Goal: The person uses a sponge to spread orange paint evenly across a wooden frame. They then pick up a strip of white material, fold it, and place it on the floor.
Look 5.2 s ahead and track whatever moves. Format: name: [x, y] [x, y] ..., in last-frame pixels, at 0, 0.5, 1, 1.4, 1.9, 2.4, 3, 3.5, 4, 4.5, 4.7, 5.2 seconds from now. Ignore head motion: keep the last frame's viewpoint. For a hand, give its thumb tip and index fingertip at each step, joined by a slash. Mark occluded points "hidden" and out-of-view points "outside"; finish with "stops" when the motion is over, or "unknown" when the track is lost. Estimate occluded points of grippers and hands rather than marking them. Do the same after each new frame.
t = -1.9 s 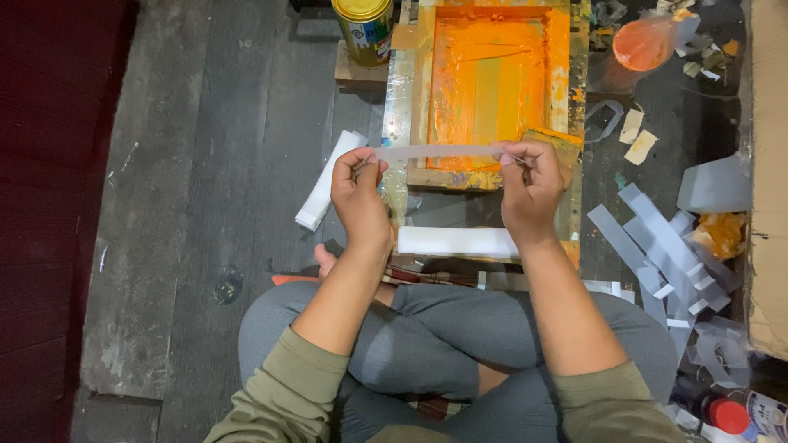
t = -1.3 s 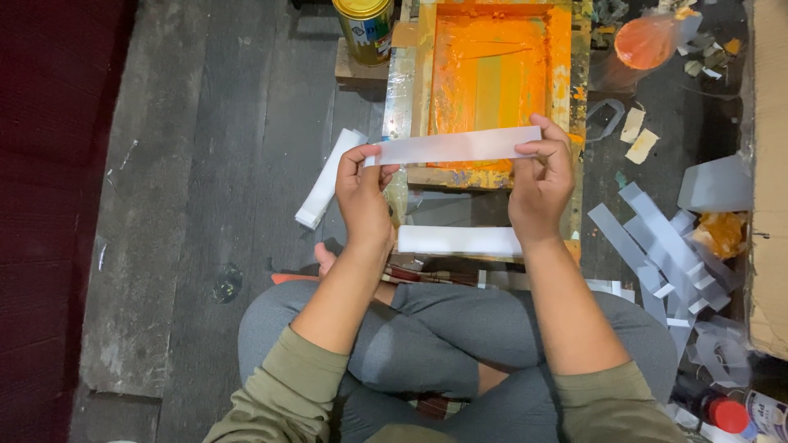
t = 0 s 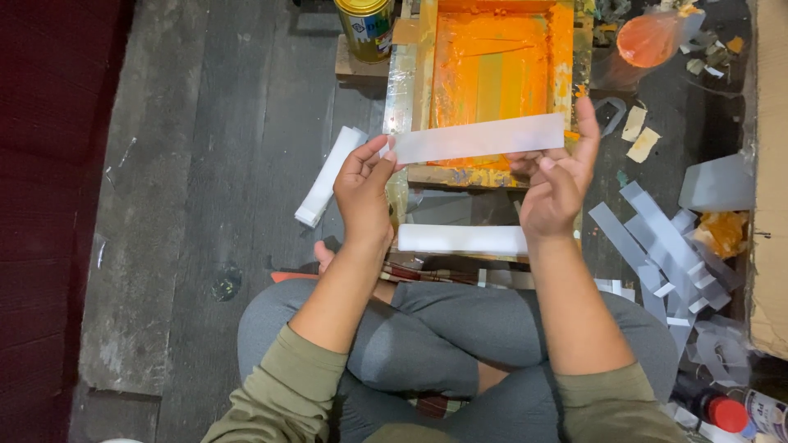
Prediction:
translucent white strip with folded end: [473, 139] [507, 165] [526, 186] [524, 185] [508, 182] [465, 169] [422, 158] [412, 154] [416, 153] [414, 151] [406, 163] [394, 187]
left hand: [391, 155]/[382, 136] [422, 166]/[407, 148] [465, 195]/[457, 168] [459, 192]/[453, 169] [425, 175]/[422, 159] [386, 161]/[382, 151] [350, 150]/[340, 144] [343, 148]/[331, 141] [345, 146]/[334, 139] [371, 137]/[381, 130] [414, 151]/[416, 135] [471, 176]/[446, 170]
right hand: [545, 165]/[581, 108] [500, 169]/[494, 133] [466, 184]/[457, 161] [464, 182]/[457, 166] [472, 174]/[466, 158] [480, 169]/[476, 153] [481, 167]/[478, 149] [486, 163]/[478, 144] [491, 161]/[484, 144] [494, 160]/[486, 143] [487, 166]/[478, 151] [467, 182]/[456, 167]

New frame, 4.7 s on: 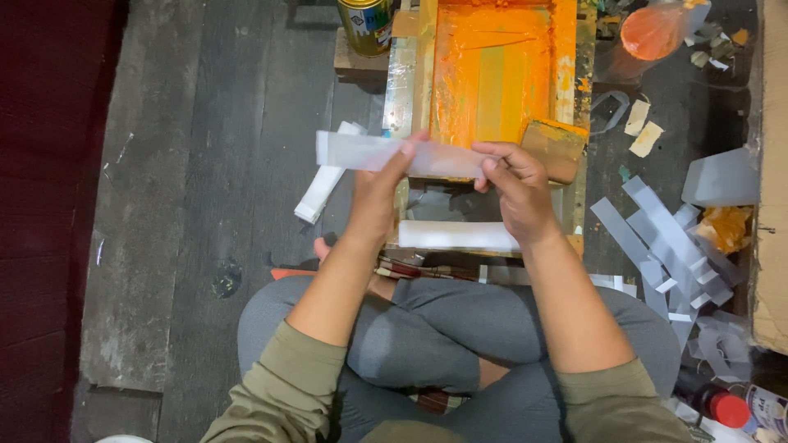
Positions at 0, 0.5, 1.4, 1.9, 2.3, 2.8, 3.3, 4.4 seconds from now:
translucent white strip with folded end: [405, 156] [393, 181] [413, 176] [439, 162] [455, 157] [495, 145] stops
left hand: [414, 144]/[415, 128] [471, 170]/[446, 164] [457, 157]/[432, 163] [443, 156]/[415, 165] [439, 151]/[405, 164] [425, 151]/[433, 147] [424, 155]/[423, 147] [422, 160]/[420, 145]
right hand: [487, 160]/[478, 145] [467, 176]/[456, 161] [491, 161]/[482, 144] [519, 142]/[514, 124] [537, 138]/[541, 114] [582, 129]/[591, 114] stops

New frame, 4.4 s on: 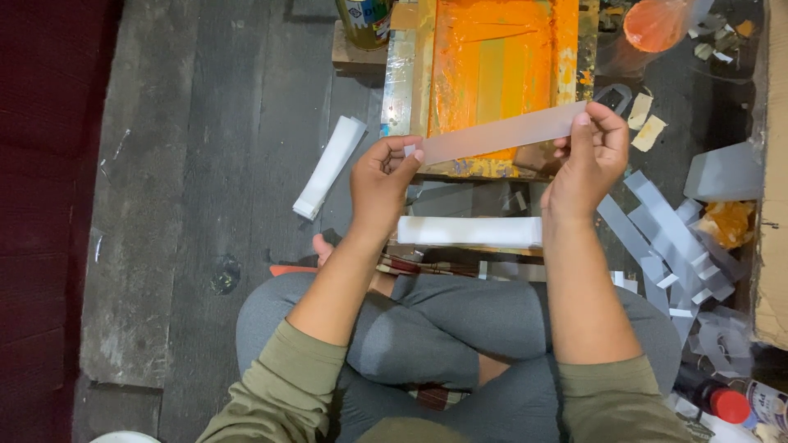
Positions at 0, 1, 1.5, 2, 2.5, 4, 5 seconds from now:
translucent white strip with folded end: [495, 135] [465, 120] [378, 142] [256, 154] [238, 142] [292, 169] [302, 168]
left hand: [421, 155]/[418, 140] [390, 148]/[392, 125] [330, 145]/[336, 129] [258, 163]/[260, 148] [254, 165]/[265, 149] [289, 197]/[295, 198] [313, 209]/[295, 185]
right hand: [584, 119]/[592, 110] [539, 127]/[546, 108] [458, 165]/[464, 139] [340, 146]/[328, 136] [300, 101]/[290, 88] [341, 144]/[337, 126] [345, 149]/[332, 125]

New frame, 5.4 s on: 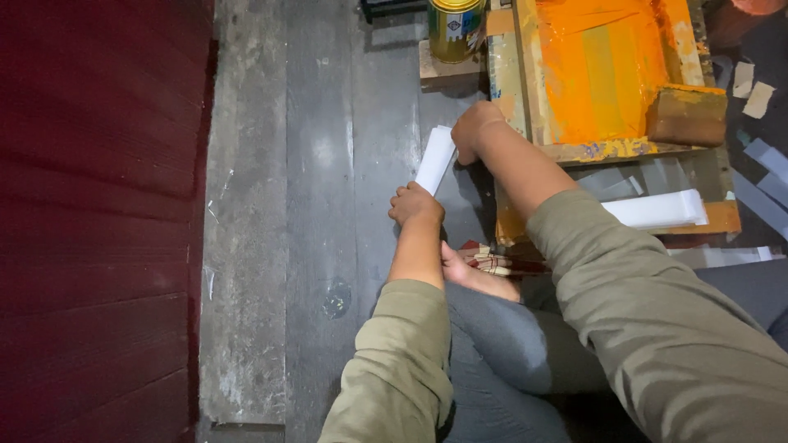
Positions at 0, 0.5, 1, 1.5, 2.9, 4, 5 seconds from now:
translucent white strip with folded end: [431, 169] [430, 166] [429, 168] [429, 166] [420, 182] stops
left hand: [429, 205]/[411, 191] [426, 206]/[414, 191] [426, 204]/[415, 190] [433, 200]/[401, 163] [564, 162]/[525, 99] [640, 237]/[630, 197] [633, 229]/[625, 198]
right hand: [470, 154]/[469, 145] [471, 156]/[458, 145] [470, 157]/[461, 145] [457, 149]/[463, 143] [725, 200]/[722, 148] [677, 229]/[662, 201] [675, 221]/[660, 193]

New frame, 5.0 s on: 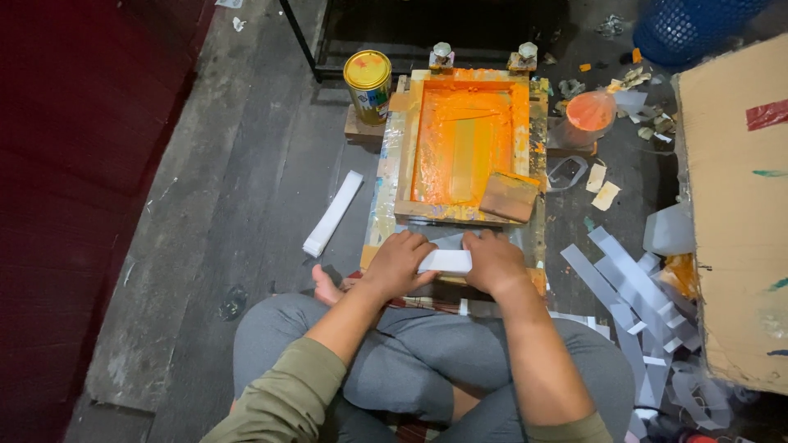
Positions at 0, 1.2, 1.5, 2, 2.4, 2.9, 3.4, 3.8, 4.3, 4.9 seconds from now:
left hand: [437, 273]/[436, 248] [441, 281]/[435, 250] [441, 279]/[433, 253] [441, 280]/[434, 254] [441, 280]/[434, 253] [440, 277]/[434, 252] [440, 276]/[438, 251] [441, 274]/[438, 251] [441, 270]/[436, 251] [438, 254]/[431, 225]
right hand: [469, 272]/[467, 250] [470, 281]/[468, 259] [470, 282]/[468, 262] [467, 279]/[462, 258] [468, 281]/[464, 259] [466, 278]/[467, 259] [454, 280]/[456, 258] [451, 277]/[456, 256] [457, 271]/[457, 255] [460, 264]/[460, 241]

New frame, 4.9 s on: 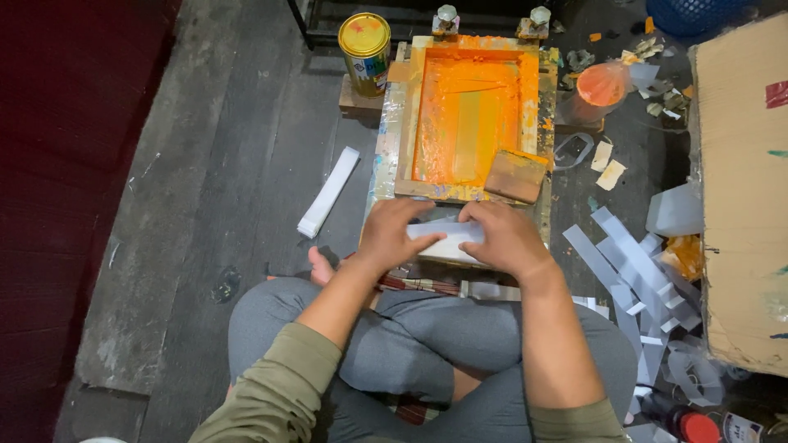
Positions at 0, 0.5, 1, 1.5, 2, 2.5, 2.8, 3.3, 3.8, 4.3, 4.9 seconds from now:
translucent white strip with folded end: [447, 231] [453, 195] [444, 190] [427, 200] [408, 179] [445, 185] [462, 193] [495, 229] [488, 216] [437, 191] [421, 183]
left hand: [442, 238]/[435, 206] [399, 191]/[354, 157] [399, 192]/[386, 161] [426, 207]/[425, 197] [394, 182]/[409, 189] [397, 182]/[405, 194] [405, 186]/[414, 199] [444, 217]/[451, 223] [430, 207]/[440, 211] [387, 186]/[395, 193] [373, 176]/[384, 183]
right hand: [465, 247]/[466, 224] [470, 210]/[480, 190] [458, 206]/[472, 191] [441, 213]/[451, 195] [455, 199]/[507, 150] [491, 195]/[468, 175] [473, 204]/[465, 169] [455, 206]/[435, 186] [466, 202]/[443, 195] [481, 192]/[456, 184] [474, 188]/[471, 176]

